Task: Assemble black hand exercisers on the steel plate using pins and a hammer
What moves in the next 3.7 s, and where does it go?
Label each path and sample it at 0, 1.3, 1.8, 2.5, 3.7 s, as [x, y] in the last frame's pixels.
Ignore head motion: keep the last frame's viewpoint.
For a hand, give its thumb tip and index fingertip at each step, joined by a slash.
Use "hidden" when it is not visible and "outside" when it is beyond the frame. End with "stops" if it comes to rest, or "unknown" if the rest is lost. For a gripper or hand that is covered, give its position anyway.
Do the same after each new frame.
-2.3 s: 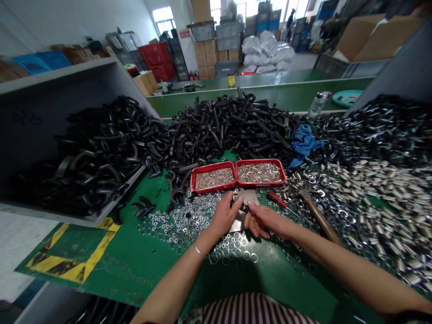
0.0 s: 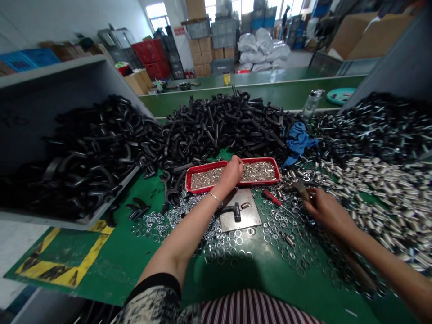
wooden-handled claw hammer: [324, 225] [273, 233] [287, 221] stops
short black exerciser handle: [230, 210] [233, 210] [229, 211] [237, 202] [245, 219]
long hooked black exerciser handle: hidden hidden [176, 187] [211, 194] [248, 207]
silver spring sleeve: [245, 205] hidden [245, 206] [254, 194] hidden
left hand: [241, 165]/[242, 166] [242, 221]/[235, 193] [166, 195]/[181, 188] [210, 195]/[210, 184] [240, 198]/[242, 200]
right hand: [304, 201]/[306, 194] [260, 212]/[259, 221] [251, 208]/[244, 204] [246, 196]/[248, 194] [248, 196]/[250, 203]

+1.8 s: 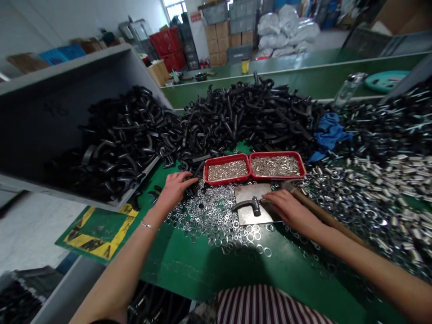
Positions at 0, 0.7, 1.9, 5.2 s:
short black exerciser handle: [248, 204] [259, 197] [267, 214] [256, 208]
long hooked black exerciser handle: [194, 177] [230, 187] [269, 203] [249, 196]
silver spring sleeve: [265, 201] [277, 190] hidden hidden
left hand: [186, 185]/[200, 179] [232, 187]/[231, 176] [263, 192]/[263, 194] unknown
right hand: [274, 204]/[265, 199] [270, 191]/[271, 189] [272, 191]/[273, 198] [315, 202]/[308, 197]

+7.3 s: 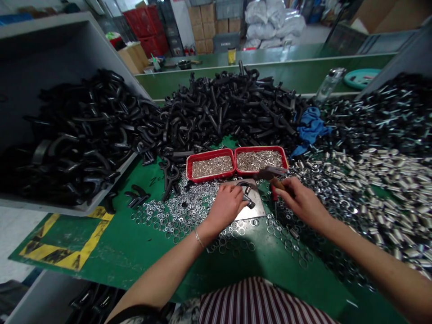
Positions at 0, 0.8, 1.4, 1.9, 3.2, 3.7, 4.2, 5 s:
wooden-handled claw hammer: [308, 214] [332, 200] stops
short black exerciser handle: [247, 202] [230, 195] [234, 199] [232, 203] [233, 206] stops
long hooked black exerciser handle: [243, 184] [242, 200] [246, 202] [246, 202] [246, 202] [247, 202] [247, 202] [244, 198]
small red tool: [274, 193] [274, 193] [265, 186] hidden [270, 191] stops
left hand: [247, 200]/[246, 195] [232, 200]/[231, 190] [235, 200]/[235, 189] [200, 166]/[201, 166] [232, 193]/[231, 193] [238, 195]/[235, 196] [237, 195]/[235, 197] [223, 192]/[227, 191]
right hand: [278, 191]/[280, 189] [287, 182]/[289, 184] [270, 184]/[276, 182] [224, 162]/[227, 164] [263, 203]/[268, 206] [259, 202]/[264, 202] [256, 205]/[260, 209] [237, 196]/[237, 198]

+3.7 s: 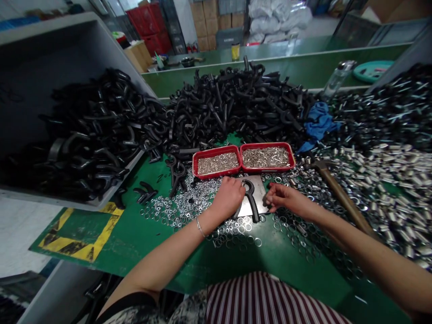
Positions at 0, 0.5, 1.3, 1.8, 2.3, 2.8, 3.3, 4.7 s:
wooden-handled claw hammer: [342, 196] [342, 196] [342, 196] [342, 199] [313, 207] [282, 215] [292, 211] [280, 192]
left hand: [244, 192]/[241, 193] [244, 191]/[241, 193] [229, 189]/[234, 188] [208, 163]/[210, 164] [218, 165]/[218, 165] [228, 181]/[229, 183] [238, 178]/[240, 180] [243, 196]/[241, 191]
right hand: [265, 198]/[270, 198] [263, 201]/[267, 205] [243, 193]/[243, 195] [309, 183]/[309, 182] unknown

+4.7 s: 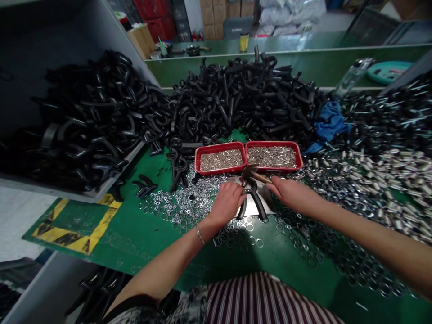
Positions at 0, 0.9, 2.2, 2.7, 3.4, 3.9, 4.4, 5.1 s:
wooden-handled claw hammer: [287, 195] [297, 239] [294, 242] stops
short black exerciser handle: [243, 205] [150, 229] [151, 235] stops
long hooked black exerciser handle: [257, 200] [162, 235] [166, 232] stops
short black exerciser handle: [146, 180] [146, 180] [208, 199] [222, 199] [245, 199] [247, 195] [248, 186] [247, 191]
black-knobbed adjustment screw: hidden hidden [308, 197] [247, 216] [262, 204] [267, 195] [263, 188] [259, 192]
left hand: [247, 197]/[243, 191] [146, 237]/[146, 235] [214, 199]/[217, 194] [215, 201]/[218, 200] [259, 201]/[257, 199] [245, 202]/[251, 189] [252, 192]/[247, 180] [252, 197]/[247, 188]
right hand: [267, 182]/[274, 189] [292, 242]/[280, 228] [312, 192]/[311, 193] [249, 217]/[251, 214] [263, 195]/[265, 203] [270, 191]/[271, 191] [267, 182]/[270, 182] [259, 186]/[261, 187]

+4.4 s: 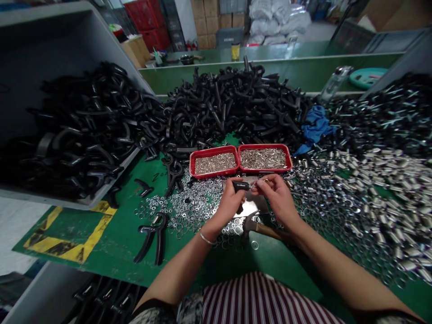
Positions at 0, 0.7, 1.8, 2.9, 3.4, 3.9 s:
short black exerciser handle: [241, 186] [241, 191] [243, 190] [243, 194] [243, 197] [239, 195]
left hand: [245, 192]/[241, 181] [245, 197]/[241, 188] [242, 181]/[245, 182] [245, 183]/[246, 185] [246, 187]/[246, 191] [238, 175]/[239, 179]
right hand: [259, 182]/[262, 182] [251, 186]/[253, 187] [257, 187]/[254, 187] [249, 197]/[254, 191] [256, 202]/[253, 208] [359, 181]/[363, 184]

